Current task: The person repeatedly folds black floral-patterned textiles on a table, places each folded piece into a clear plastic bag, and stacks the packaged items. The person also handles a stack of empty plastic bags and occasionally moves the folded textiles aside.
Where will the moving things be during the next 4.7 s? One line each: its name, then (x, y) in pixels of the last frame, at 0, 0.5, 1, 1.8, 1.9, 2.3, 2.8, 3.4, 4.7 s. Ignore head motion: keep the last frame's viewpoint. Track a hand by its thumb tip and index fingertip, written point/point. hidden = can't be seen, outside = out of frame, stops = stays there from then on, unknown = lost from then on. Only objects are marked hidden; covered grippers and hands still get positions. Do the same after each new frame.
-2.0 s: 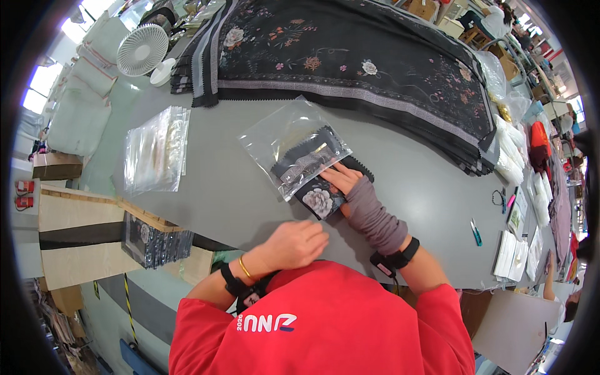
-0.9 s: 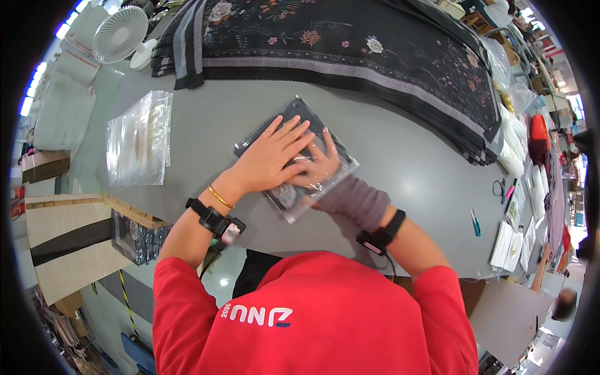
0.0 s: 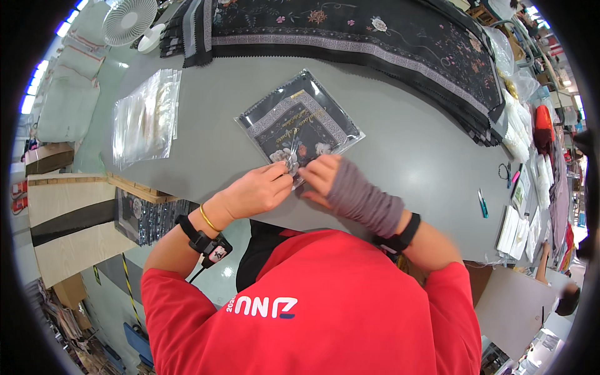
black floral scarf: (299, 128) (285, 130) (251, 143) (126, 214) (132, 200) (153, 202) hidden hidden (137, 204)
clear plastic bag: (299, 128) (285, 130) (251, 143) (126, 214) (132, 200) (153, 202) hidden hidden (137, 204)
black floral scarf: (356, 19) (356, 19) (356, 19) (356, 19) (356, 19) (356, 19) (388, 19) (408, 27) (366, 9)
left hand: (278, 193)/(281, 188) (276, 182)/(271, 180) (165, 173)/(165, 168) (131, 230)/(141, 208) (133, 213)/(148, 196) (153, 196)/(164, 204) (396, 79)/(393, 83) (519, 60)/(512, 56) (232, 14)/(237, 12)
right hand: (311, 188)/(309, 175) (358, 156)/(357, 152) (294, 120)/(293, 106) (278, 165)/(260, 149) (282, 171)/(263, 154) (399, 155)/(396, 147) (483, 110)/(485, 115) (487, 126)/(488, 125) (524, 167)/(525, 161)

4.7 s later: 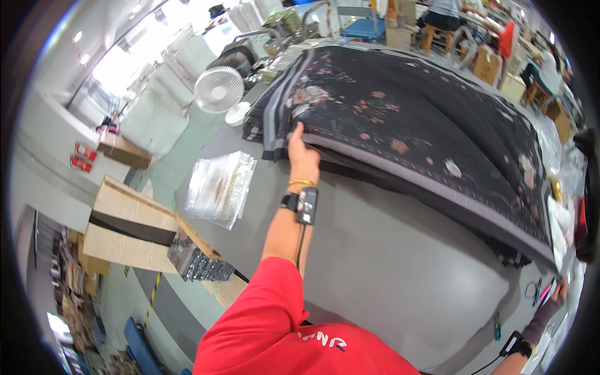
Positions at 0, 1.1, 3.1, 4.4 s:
black floral scarf: (422, 127) (406, 130) (229, 50) (357, 258)
left hand: (299, 122)/(306, 118) (421, 194)/(415, 170) unknown
right hand: (558, 285)/(561, 278) (435, 96)/(434, 89) (480, 37)/(473, 33) outside

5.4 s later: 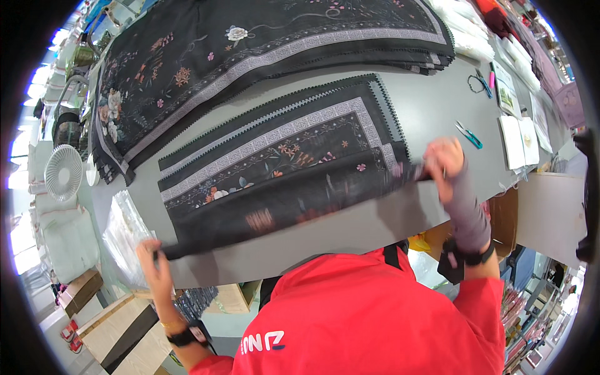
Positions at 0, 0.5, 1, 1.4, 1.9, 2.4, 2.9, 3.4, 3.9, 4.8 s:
black floral scarf: (286, 178) (278, 146) (277, 143) (310, 133) (309, 136) (270, 156) (271, 146) (263, 158) (264, 167) (282, 155)
clear plastic bag: hidden hidden hidden hidden hidden hidden (130, 252) (136, 253) (252, 269) (195, 167)
left hand: (162, 253)/(159, 244) (208, 185)/(194, 160) (211, 179)/(201, 178) (252, 187)/(256, 159) (303, 176)/(303, 142) (238, 156)/(240, 152) (196, 180)/(189, 179) (169, 254)/(165, 249) (234, 257)/(233, 251) (258, 188)/(231, 169)
right hand: (425, 164)/(421, 161) (327, 131)/(329, 96) (322, 143)/(323, 137) (310, 142)/(314, 135) (388, 132)/(403, 119) (251, 201)/(249, 173) (296, 170)/(279, 134) (278, 186)/(266, 163) (290, 244)/(291, 237) (271, 185)/(242, 149)

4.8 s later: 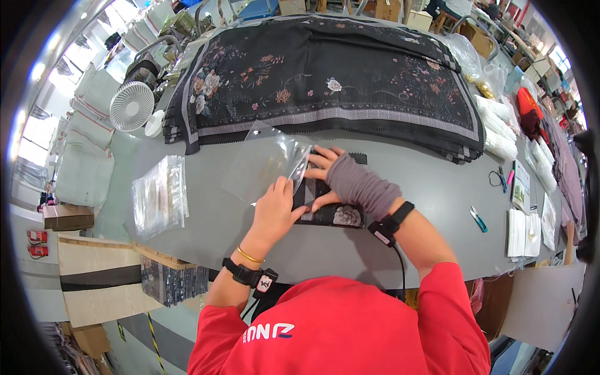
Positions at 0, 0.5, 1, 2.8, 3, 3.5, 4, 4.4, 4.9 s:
black floral scarf: (333, 190) (361, 210) (323, 207) (294, 194) (294, 195) (300, 208) (290, 204) stops
clear plastic bag: (267, 167) (282, 195) (296, 184) (291, 193) (292, 194) (300, 207) (290, 204) (286, 205) (288, 209)
left hand: (303, 209)/(288, 185) (308, 228)/(310, 211) (319, 228)/(335, 203) (336, 268)/(328, 238) (312, 268)/(314, 257) (304, 208)/(304, 171) (318, 226)/(324, 193) (292, 263)/(293, 258) (283, 260)/(279, 258)
right hand: (314, 211)/(304, 174) (344, 210)/(342, 189) (306, 216)/(300, 195) (274, 199)/(260, 186) (273, 208)/(257, 195) (292, 250)/(295, 205) (339, 233)/(335, 207) (331, 228)/(329, 205) (330, 236)/(332, 234)

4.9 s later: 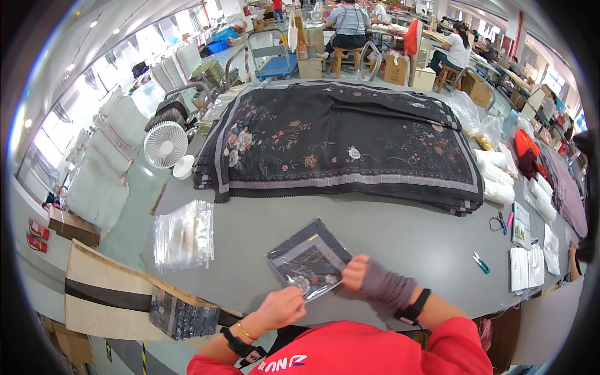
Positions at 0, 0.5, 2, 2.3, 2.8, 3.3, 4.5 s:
black floral scarf: (311, 260) (284, 269) (261, 251) (261, 250) (285, 266) (290, 258) (284, 263)
clear plastic bag: (311, 260) (284, 269) (261, 251) (261, 250) (285, 266) (291, 259) (285, 264)
left hand: (302, 306)/(300, 303) (287, 224)/(287, 212) (295, 291)/(293, 281) (290, 292)/(290, 285) (278, 302)/(273, 293) (256, 281)/(251, 261) (317, 280)/(322, 259)
right hand: (347, 286)/(349, 284) (340, 282)/(345, 281) (295, 274)/(303, 282) (292, 278)/(301, 286) (334, 264)/(340, 266) (308, 281)/(287, 273) (332, 297)/(326, 290)

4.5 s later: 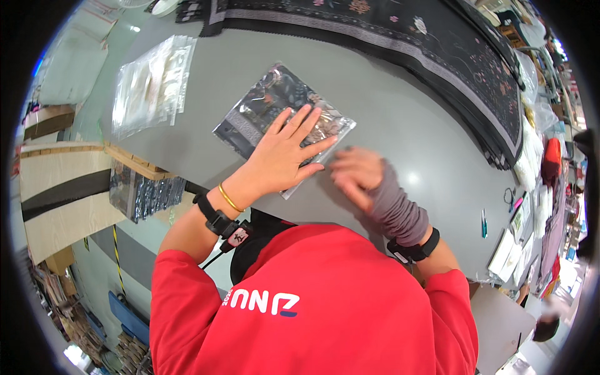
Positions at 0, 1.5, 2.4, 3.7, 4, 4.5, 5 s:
black floral scarf: (281, 127) (140, 231) (103, 200) (361, 346) hidden hidden hidden
clear plastic bag: (283, 128) (140, 231) (103, 200) (361, 346) hidden hidden hidden
black floral scarf: (412, 21) (412, 21) (412, 21) (412, 21) (412, 21) (514, 93) (511, 93)
left hand: (319, 160)/(334, 133) (157, 243)/(164, 219) (146, 186)/(125, 168) (120, 133)/(115, 124) (317, 78)/(328, 72) (500, 158)/(507, 158) (532, 133)/(530, 133)
right hand: (336, 190)/(330, 178) (249, 184)/(232, 159) (271, 177)/(251, 157) outside (488, 341)/(493, 340) (510, 166)/(504, 165) (510, 161)/(505, 162)

